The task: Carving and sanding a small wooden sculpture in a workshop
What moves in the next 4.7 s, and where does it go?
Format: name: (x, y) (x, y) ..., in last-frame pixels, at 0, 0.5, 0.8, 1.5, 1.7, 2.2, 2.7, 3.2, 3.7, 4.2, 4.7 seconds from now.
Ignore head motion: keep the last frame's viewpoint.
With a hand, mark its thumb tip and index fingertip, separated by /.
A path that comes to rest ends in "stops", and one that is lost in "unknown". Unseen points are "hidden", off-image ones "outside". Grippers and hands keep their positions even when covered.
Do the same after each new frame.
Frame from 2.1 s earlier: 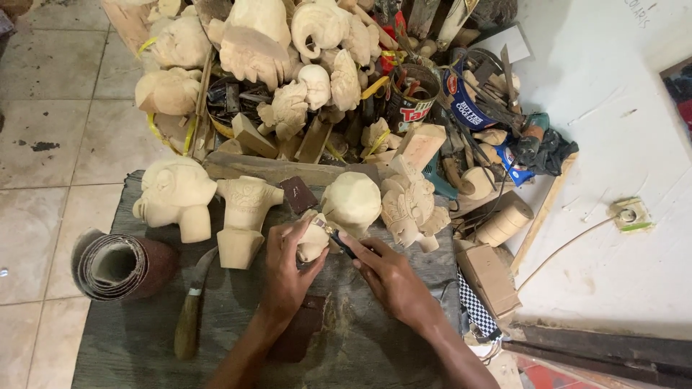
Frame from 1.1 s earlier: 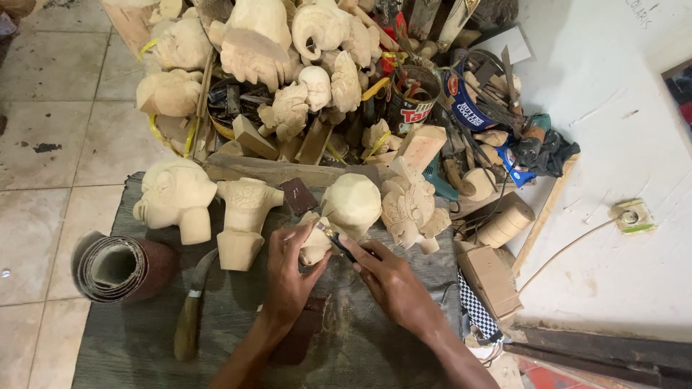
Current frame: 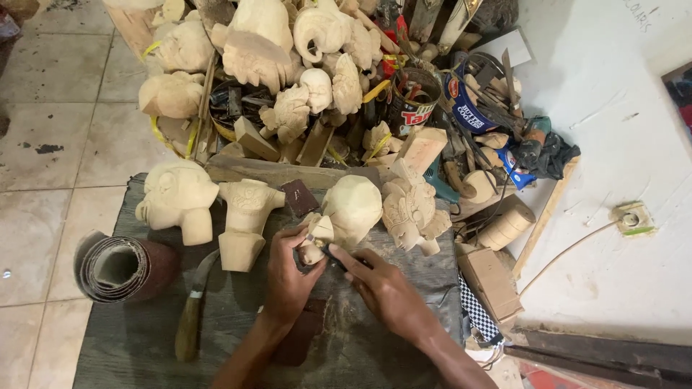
small carved wooden head with ornate crest: (316, 239) (316, 240) (316, 239) (316, 239) (317, 240) (310, 237) (309, 237) (308, 236) (288, 255) (225, 236) (229, 232)
black rotary carving tool: (338, 261) (348, 247) (342, 256) (341, 258) (351, 245) (366, 251) (374, 245) (373, 243) (367, 253) (349, 290) (345, 291)
left hand: (326, 257)/(306, 236) (331, 253)/(305, 233) (328, 256)/(306, 230) (328, 255)/(305, 232) (330, 255)/(306, 234) (326, 249)/(298, 232) (324, 249)/(297, 232) (324, 250)/(296, 233) (299, 274)/(282, 238) (232, 243)/(224, 208) (223, 227)/(222, 205)
right hand: (356, 278)/(335, 247) (362, 267)/(348, 239) (370, 273)/(341, 244) (361, 277)/(339, 243) (367, 267)/(352, 235) (373, 269)/(364, 237) (385, 285)/(377, 227) (378, 285)/(377, 223) (384, 288)/(375, 231) (370, 305)/(348, 270) (387, 297)/(349, 273)

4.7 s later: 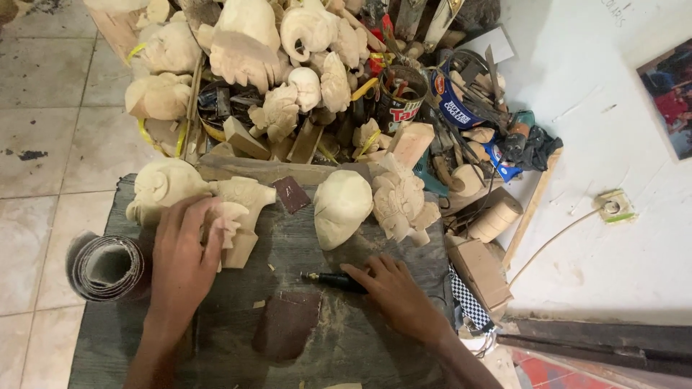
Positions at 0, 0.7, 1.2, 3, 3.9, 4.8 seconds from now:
small carved wooden head with ornate crest: (222, 227) (198, 227) (211, 231) stops
black rotary carving tool: (338, 281) (365, 365) (365, 365) hidden hidden hidden
smooth rounded wooden head blank: (342, 207) (342, 207) (342, 207) (441, 226) (331, 235) (334, 240)
small piece of sandpaper: (291, 194) (291, 184) (291, 175) hidden (336, 229) (352, 211)
left hand: (216, 222)/(215, 201) (279, 244)/(266, 214) (310, 257)/(301, 224) (410, 256)/(380, 197) (349, 264)/(318, 206) (350, 266)/(317, 208)
right hand: (379, 287)/(341, 265) (301, 199)/(280, 176) (295, 180)/(292, 172) (366, 250)/(349, 235) (352, 245)/(339, 231) (359, 227)/(363, 233)

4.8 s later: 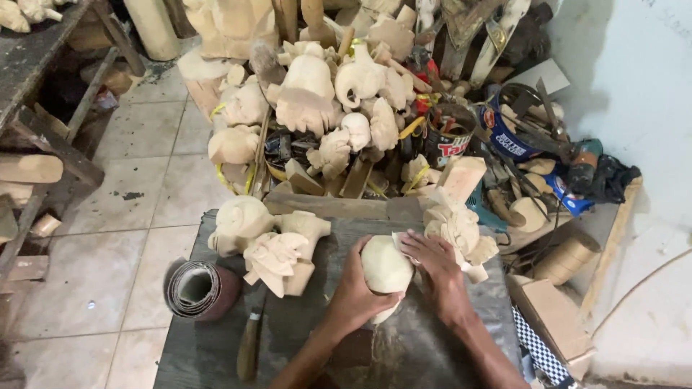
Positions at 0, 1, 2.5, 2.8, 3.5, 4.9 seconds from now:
right hand: (410, 260)/(414, 266) (421, 282)/(414, 255) (402, 274)/(388, 262) (414, 254)/(406, 245) (398, 267)/(398, 258) (401, 271)/(400, 252)

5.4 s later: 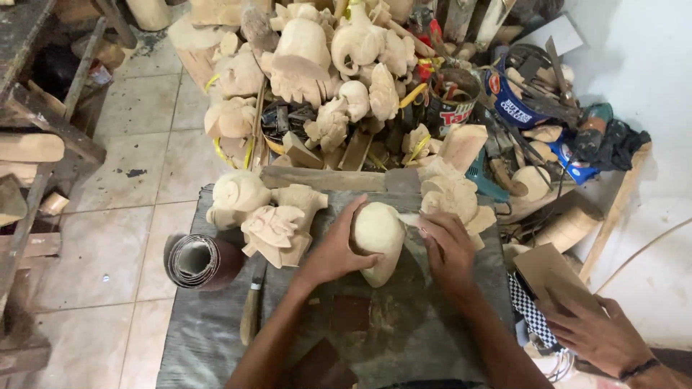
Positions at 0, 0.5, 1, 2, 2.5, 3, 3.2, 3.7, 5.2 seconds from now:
smooth rounded wooden head blank: (377, 239) (373, 226) (373, 234) (380, 229) (376, 227) (377, 227) (377, 222) (380, 220) (378, 228)
small piece of sandpaper: (410, 220) (388, 221) (382, 228) (373, 242) (391, 222) (390, 220) (371, 238) (368, 244) (398, 216)
left hand: (382, 259)/(363, 191) (391, 254)/(350, 196) (379, 269)/(371, 201) (383, 270)/(373, 207) (400, 269)/(363, 209) (398, 266)/(363, 205) (392, 261)/(364, 204) (394, 264)/(364, 205) (398, 264)/(364, 204)
right hand: (420, 229)/(414, 219) (396, 244)/(391, 236) (393, 252)/(380, 243) (381, 261)/(372, 251) (392, 246)/(384, 238) (390, 248)/(386, 245) (383, 258)/(376, 246) (388, 258)/(379, 248) (400, 244)/(391, 234)

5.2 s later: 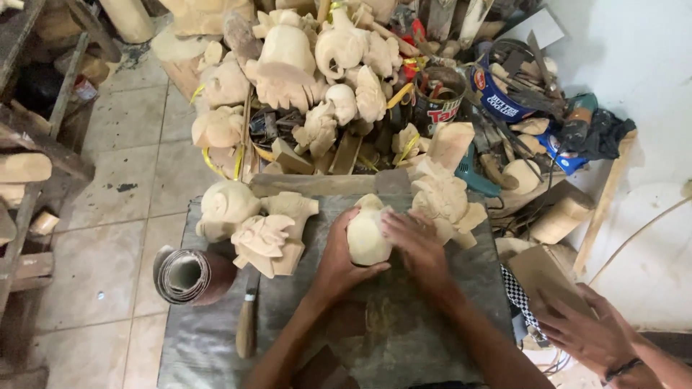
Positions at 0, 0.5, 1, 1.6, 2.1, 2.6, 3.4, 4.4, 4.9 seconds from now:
small piece of sandpaper: (387, 219) (388, 214) (387, 217) (385, 211) (381, 214) (378, 224) (382, 217) (387, 214) (377, 233)
left hand: (390, 267)/(353, 208) (390, 266)/(354, 206) (391, 266)/(355, 205) (390, 266)/(355, 208) (388, 268)/(354, 208) (382, 271)/(354, 205) (371, 265)/(356, 211) (376, 267)/(371, 201) (373, 266)/(367, 200)
right hand: (391, 247)/(381, 237) (396, 240)/(383, 232) (381, 243)/(376, 236) (387, 234)/(380, 230) (382, 242)/(375, 236) (383, 250)/(369, 242) (393, 233)/(384, 218) (395, 239)/(381, 227) (383, 249)/(366, 238)

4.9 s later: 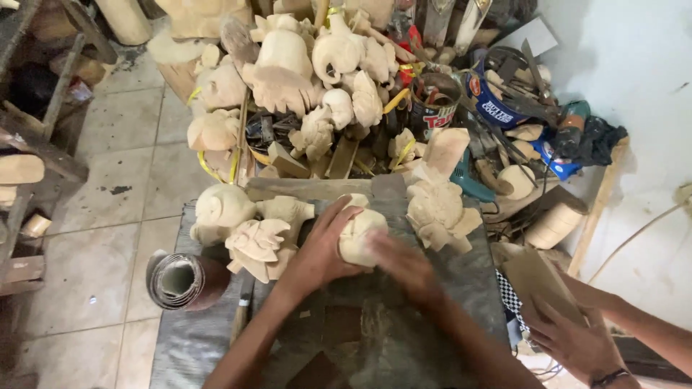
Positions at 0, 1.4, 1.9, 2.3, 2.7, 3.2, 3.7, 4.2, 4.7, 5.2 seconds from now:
smooth rounded wooden head blank: (362, 233) (369, 238) (373, 244) (385, 260) (369, 257) (370, 251) (366, 252) (362, 247) stops
small piece of sandpaper: (373, 241) (392, 218) (398, 218) (402, 219) (404, 218) (376, 250) (371, 253) (359, 262) (373, 226) (368, 240)
left hand: (370, 274)/(363, 207) (384, 282)/(349, 196) (379, 287)/(366, 211) (384, 306)/(376, 220) (369, 306)/(365, 221) (378, 288)/(370, 215) (371, 288)/(372, 215) (369, 288)/(367, 215) (368, 282)/(362, 211) (368, 282)/(363, 210)
right hand: (379, 257)/(362, 246) (401, 242)/(391, 220) (410, 248)/(401, 225) (417, 242)/(407, 218) (409, 247)/(405, 226) (384, 271)/(374, 261) (368, 288)/(356, 276) (379, 275)/(367, 261) (386, 251)/(374, 232) (386, 253)/(369, 247)

